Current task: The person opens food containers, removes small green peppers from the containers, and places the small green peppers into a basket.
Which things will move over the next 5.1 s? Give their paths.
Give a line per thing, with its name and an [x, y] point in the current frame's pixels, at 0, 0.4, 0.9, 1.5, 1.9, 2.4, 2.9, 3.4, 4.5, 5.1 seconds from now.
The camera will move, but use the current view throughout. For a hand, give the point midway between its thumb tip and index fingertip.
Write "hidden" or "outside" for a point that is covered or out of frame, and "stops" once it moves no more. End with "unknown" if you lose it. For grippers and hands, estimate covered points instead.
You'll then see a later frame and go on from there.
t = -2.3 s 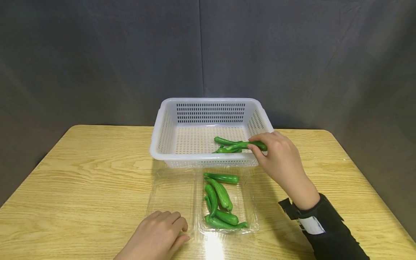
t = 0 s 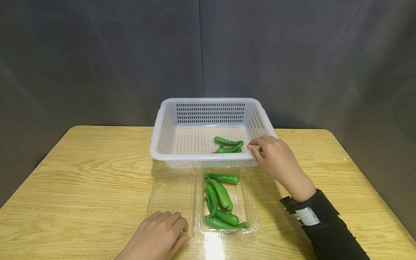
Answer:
right hand: [248, 145] [248, 144] [240, 153] [235, 164] [231, 168] [224, 175] [222, 179] [221, 183] [219, 192] [217, 193]

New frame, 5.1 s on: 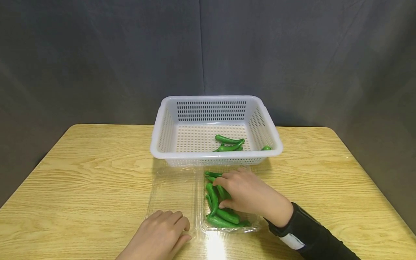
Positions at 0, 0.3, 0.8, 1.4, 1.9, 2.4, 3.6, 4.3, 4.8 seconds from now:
long curved green pepper: [222, 191] [223, 191] [226, 186] [225, 184] [225, 184] [222, 183] [222, 176] [220, 169] [222, 161]
right hand: [218, 192] [219, 192] [225, 184] [226, 182] [225, 180] [224, 181] [223, 172] [222, 165] [225, 158]

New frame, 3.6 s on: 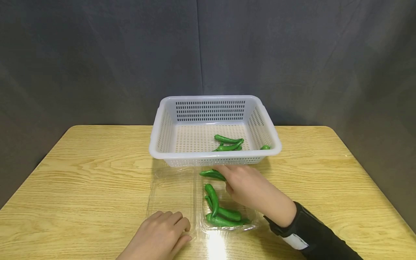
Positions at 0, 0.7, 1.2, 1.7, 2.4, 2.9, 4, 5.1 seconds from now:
long curved green pepper: [221, 176] [218, 169] [220, 161] [224, 155] [232, 149] [239, 146] [247, 142] [255, 145]
right hand: [222, 171] [221, 165] [223, 158] [228, 152] [234, 148] [240, 145] [248, 142] [246, 141]

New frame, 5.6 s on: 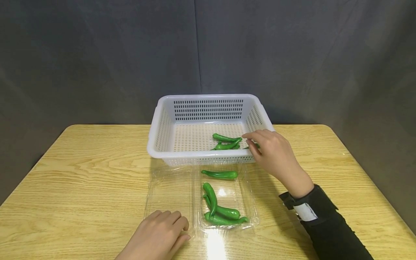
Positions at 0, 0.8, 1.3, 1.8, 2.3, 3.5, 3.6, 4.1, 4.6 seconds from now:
right hand: [245, 139] [241, 141] [231, 151] [223, 164] [219, 176] stops

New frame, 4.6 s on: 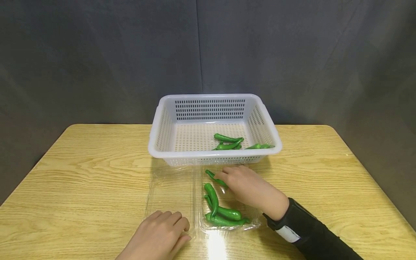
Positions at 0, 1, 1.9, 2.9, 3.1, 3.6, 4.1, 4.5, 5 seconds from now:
small green pepper: [220, 182] [219, 182] [210, 174] [226, 152] [229, 151] [239, 145] [241, 144] [242, 144] [244, 147]
right hand: [221, 179] [221, 177] [215, 171] [234, 151] [236, 149] [244, 145] [246, 144] stops

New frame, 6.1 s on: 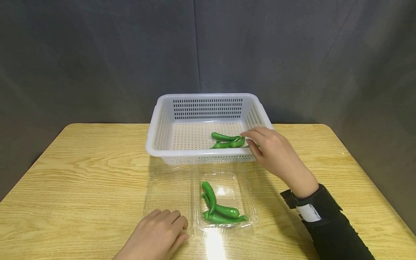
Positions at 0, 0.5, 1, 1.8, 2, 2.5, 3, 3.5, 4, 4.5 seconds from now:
right hand: [244, 138] [240, 140] [236, 145] [226, 163] [224, 170] [227, 186] [231, 201] [228, 205] stops

